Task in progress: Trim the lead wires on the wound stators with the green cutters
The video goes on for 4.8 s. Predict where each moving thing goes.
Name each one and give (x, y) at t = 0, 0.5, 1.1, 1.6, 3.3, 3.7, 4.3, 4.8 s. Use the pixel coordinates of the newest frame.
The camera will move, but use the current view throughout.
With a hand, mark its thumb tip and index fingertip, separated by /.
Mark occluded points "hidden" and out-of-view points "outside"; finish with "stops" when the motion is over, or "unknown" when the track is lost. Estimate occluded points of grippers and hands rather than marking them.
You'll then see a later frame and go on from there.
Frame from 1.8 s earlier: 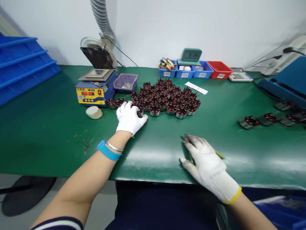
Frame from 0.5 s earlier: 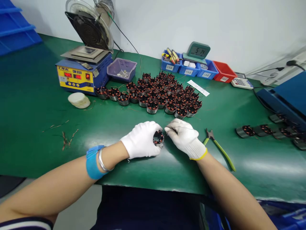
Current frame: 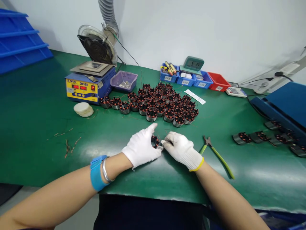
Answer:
left hand: (159, 146)/(156, 124) (160, 150)/(158, 122) (163, 153)/(155, 116) (163, 155)/(158, 118) unknown
right hand: (163, 141)/(165, 145) (166, 140)/(167, 143) (165, 135)/(163, 127) (175, 138)/(175, 140) (174, 145)/(179, 151) (171, 139)/(170, 141) (167, 148)/(164, 147) (168, 146)/(166, 145)

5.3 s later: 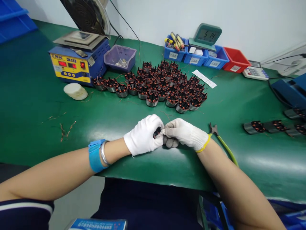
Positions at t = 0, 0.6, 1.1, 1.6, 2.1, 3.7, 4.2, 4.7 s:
copper-wound stator: (158, 133) (162, 130) (166, 131) (165, 129) (157, 148) (145, 120) (146, 135) (150, 129)
left hand: (159, 135)/(162, 129) (164, 118)/(162, 126) (165, 139)/(150, 138) (165, 132)/(160, 132) (168, 143)/(167, 141) (160, 128)/(152, 100) (166, 148)/(162, 112) (161, 136)/(158, 121)
right hand: (161, 132)/(163, 140) (172, 129)/(171, 129) (177, 128)/(176, 129) (174, 128)/(173, 132) (173, 140)/(174, 145) unknown

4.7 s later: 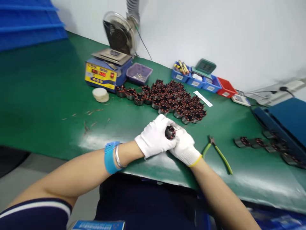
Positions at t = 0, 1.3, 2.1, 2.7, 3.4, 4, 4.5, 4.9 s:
green-handled cutters: (214, 150) (205, 146) (180, 158) (178, 153) (169, 162) (169, 162) (169, 162) (168, 159)
copper-wound stator: (170, 132) (165, 136) (164, 136) (157, 138) (228, 141) (236, 139) stops
copper-wound stator: (165, 110) (165, 110) (165, 110) (165, 110) (164, 122) (166, 126) (166, 127) (163, 116)
left hand: (178, 139)/(175, 127) (171, 138)/(166, 136) (170, 136)/(167, 139) (157, 108)/(154, 101) (161, 124)/(162, 123) (166, 128)/(165, 110) (168, 132)/(168, 110) (165, 120)/(162, 98)
right hand: (172, 142)/(170, 135) (203, 154)/(206, 136) (182, 159)/(172, 142) (176, 154)/(179, 138) (216, 137)/(224, 136) (165, 125)/(170, 121) (175, 123)/(174, 126) (176, 154)/(173, 146)

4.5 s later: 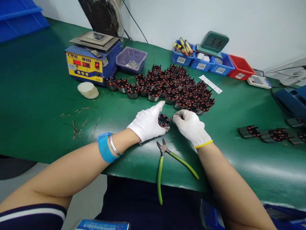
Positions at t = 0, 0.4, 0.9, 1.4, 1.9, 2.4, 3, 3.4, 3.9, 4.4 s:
green-handled cutters: (168, 161) (166, 158) (197, 149) (201, 154) stops
copper-wound stator: (164, 122) (158, 110) (165, 129) (165, 130) (166, 129) (167, 130) (167, 130) (166, 130) (165, 130) (163, 129)
left hand: (166, 127)/(164, 101) (161, 115)/(156, 87) (164, 136)/(169, 104) (167, 138)/(165, 102) (171, 137)/(168, 103) (168, 137)/(168, 100) (167, 138)/(170, 101) (166, 138)/(171, 101) (165, 137)/(172, 102) (162, 138)/(171, 105)
right hand: (173, 116)/(173, 119) (175, 153)/(172, 143) (184, 142)/(183, 126) (175, 134)/(174, 118) (178, 122)/(177, 116) (173, 123)/(171, 105) (178, 126)/(177, 110) (178, 121)/(179, 125) (186, 120)/(185, 119) (172, 133)/(168, 128)

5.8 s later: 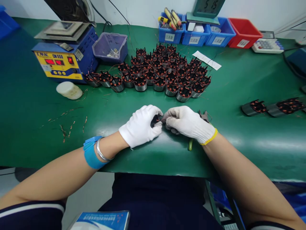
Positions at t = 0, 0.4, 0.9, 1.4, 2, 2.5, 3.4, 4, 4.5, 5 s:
copper-wound stator: (157, 120) (157, 122) (159, 123) (153, 122) (159, 111) (159, 121) (157, 119) (155, 113) (152, 125) (150, 115)
left hand: (159, 123)/(160, 117) (159, 125)/(161, 121) (159, 125)/(159, 120) (159, 129)/(159, 95) (159, 125)/(161, 104) (156, 102)/(159, 124) (158, 103)/(157, 113) (159, 124)/(160, 97) (163, 108)/(162, 118) (153, 96)/(156, 109)
right hand: (166, 122)/(163, 124) (166, 124)/(162, 120) (156, 124)/(166, 127) (158, 124)/(163, 127) (168, 117)/(171, 120) (169, 118)/(172, 120) (164, 121)/(168, 122) (165, 115)/(168, 118) (168, 120)/(165, 102) (164, 123)/(160, 115)

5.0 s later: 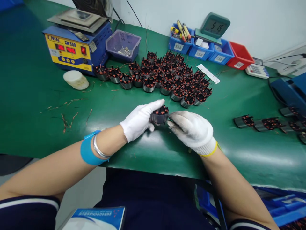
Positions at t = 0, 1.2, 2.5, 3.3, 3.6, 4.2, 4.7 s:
green-handled cutters: (194, 144) (194, 144) (200, 136) (202, 129) (174, 140) (173, 138) (171, 137)
copper-wound stator: (160, 116) (154, 109) (151, 113) stops
left hand: (166, 99)/(165, 110) (164, 100)/(162, 105) (155, 115)/(154, 115) (159, 113)/(158, 115) (159, 113)/(158, 116) (157, 114)/(158, 116) (157, 116)/(157, 117)
right hand: (171, 125)/(167, 117) (185, 116)/(184, 105) (188, 149)/(207, 132) (190, 142)/(189, 122) (172, 145)/(164, 135) (169, 147)/(164, 134) (166, 146)/(162, 134)

